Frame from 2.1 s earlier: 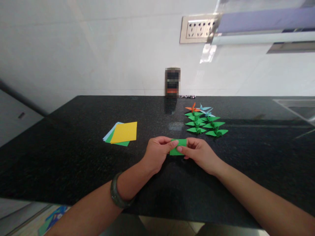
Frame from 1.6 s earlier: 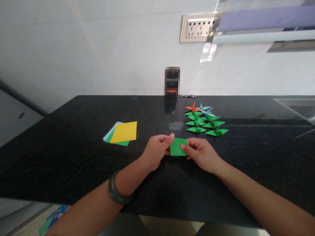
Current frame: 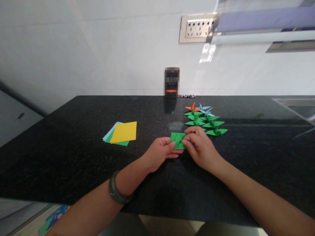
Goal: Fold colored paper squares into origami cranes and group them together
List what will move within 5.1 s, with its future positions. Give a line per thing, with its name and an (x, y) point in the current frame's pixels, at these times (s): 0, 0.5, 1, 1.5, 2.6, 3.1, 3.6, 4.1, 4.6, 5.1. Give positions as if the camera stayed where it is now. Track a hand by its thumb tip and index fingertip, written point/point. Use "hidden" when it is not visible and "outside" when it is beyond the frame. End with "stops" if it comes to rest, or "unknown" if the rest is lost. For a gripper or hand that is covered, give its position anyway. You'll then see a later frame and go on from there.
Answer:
left hand: (180, 143)/(182, 144) (184, 148)/(183, 146) (183, 145)/(183, 146) (175, 143)/(174, 141) (175, 136)/(177, 139) (173, 137)/(176, 134) (181, 144)/(180, 136) (181, 141)/(179, 135) (180, 142)/(179, 137) (178, 142)/(175, 140)
right hand: (185, 141)/(184, 144) (184, 141)/(184, 145) (181, 142)/(183, 135) (177, 151)/(180, 155) (188, 142)/(176, 140) (182, 145)/(177, 144) (185, 140)/(185, 146) (184, 141)/(184, 145) (183, 141)/(185, 144) (176, 149)/(178, 140)

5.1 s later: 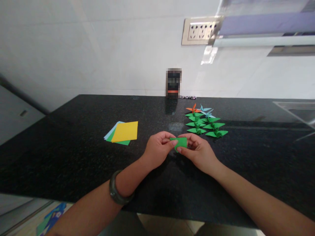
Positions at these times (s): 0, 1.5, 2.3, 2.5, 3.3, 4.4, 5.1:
green folded origami paper: (179, 143) (179, 148) (177, 150) (176, 151) (176, 152) (179, 150) (179, 138)
left hand: (179, 142)/(176, 140) (176, 139)/(179, 142) (179, 140)/(179, 144) (180, 140)/(179, 145) (179, 140)/(179, 145) (178, 141)/(175, 148) (183, 140)/(183, 140)
right hand: (177, 150)/(179, 140) (188, 151)/(177, 146) (183, 152)/(176, 150) (182, 153)/(176, 153) (177, 149)/(183, 157) (177, 149)/(182, 157) (183, 143)/(181, 145)

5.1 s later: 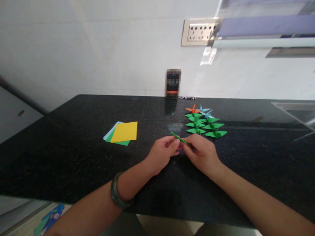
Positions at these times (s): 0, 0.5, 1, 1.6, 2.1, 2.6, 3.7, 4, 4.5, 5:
green folded origami paper: (179, 138) (178, 147) (176, 143) (177, 144) (177, 142) (174, 144) (182, 147) (182, 147) (181, 145) (182, 148)
left hand: (183, 141)/(183, 141) (180, 141)/(185, 144) (181, 142)/(184, 141) (178, 139)/(184, 138) (176, 138)/(183, 141) (175, 137)/(181, 141) (182, 144)/(179, 144) (182, 144)/(179, 145) (180, 141)/(180, 144) (182, 146)/(178, 143)
right hand: (183, 144)/(180, 145) (181, 145)/(179, 142) (181, 145)/(176, 141) (180, 149)/(178, 144) (179, 149)/(178, 142) (179, 153)/(174, 141) (183, 144)/(184, 142) stops

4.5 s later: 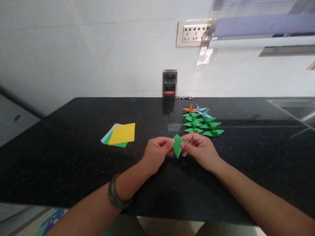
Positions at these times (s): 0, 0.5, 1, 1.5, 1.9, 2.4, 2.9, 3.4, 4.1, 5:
green folded origami paper: (178, 146) (178, 148) (179, 149) (177, 148) (176, 148) (172, 142) (173, 143) (174, 145) (176, 149) (173, 146)
left hand: (177, 142)/(177, 144) (179, 146)/(175, 143) (176, 143)/(177, 143) (177, 144)/(176, 147) (175, 140)/(175, 145) (177, 144)/(178, 144) (177, 143)/(169, 142) (176, 143)/(173, 140) (177, 141)/(174, 146) (173, 136)/(175, 145)

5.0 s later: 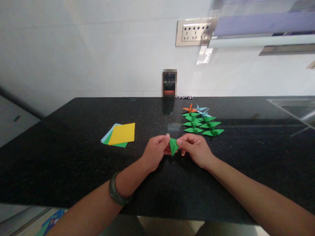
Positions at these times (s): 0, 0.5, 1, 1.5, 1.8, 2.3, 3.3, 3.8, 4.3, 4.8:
green folded origami paper: (173, 146) (175, 141) (173, 147) (175, 140) (173, 138) stops
left hand: (173, 136)/(175, 145) (176, 143)/(173, 145) (171, 135)/(170, 145) (175, 141)/(173, 139) (178, 146)/(174, 138) (172, 140)/(173, 138) (174, 140)/(176, 141) (171, 137)/(176, 139) (171, 137)/(176, 138) (175, 139)/(176, 138)
right hand: (177, 141)/(178, 146) (178, 141)/(175, 135) (175, 144)/(174, 142) (178, 140)/(179, 140) (177, 141)/(180, 142) (178, 139)/(180, 142) (182, 137)/(180, 131) (182, 137)/(177, 131) (182, 138)/(176, 133) (180, 140)/(180, 141)

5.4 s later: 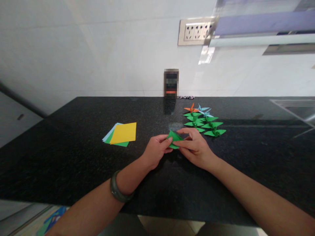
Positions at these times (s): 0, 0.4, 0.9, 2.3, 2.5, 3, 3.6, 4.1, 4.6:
green folded origami paper: (175, 139) (176, 145) (180, 141) (180, 144) (182, 142) (183, 143) (182, 145) (181, 147) (181, 148)
left hand: (176, 138)/(177, 138) (178, 142)/(181, 143) (172, 133)/(179, 140) (177, 138)/(182, 137) (175, 134)/(180, 141) (181, 140)/(184, 144) (183, 145)/(182, 148) (180, 141)/(182, 146) (180, 146)/(178, 150)
right hand: (181, 145)/(173, 145) (179, 142)/(181, 144) (180, 138)/(180, 140) (179, 139)/(180, 141) (181, 138)/(182, 141) (180, 139)/(182, 139) (181, 137)/(177, 137) (181, 138)/(181, 142) (182, 136)/(179, 136)

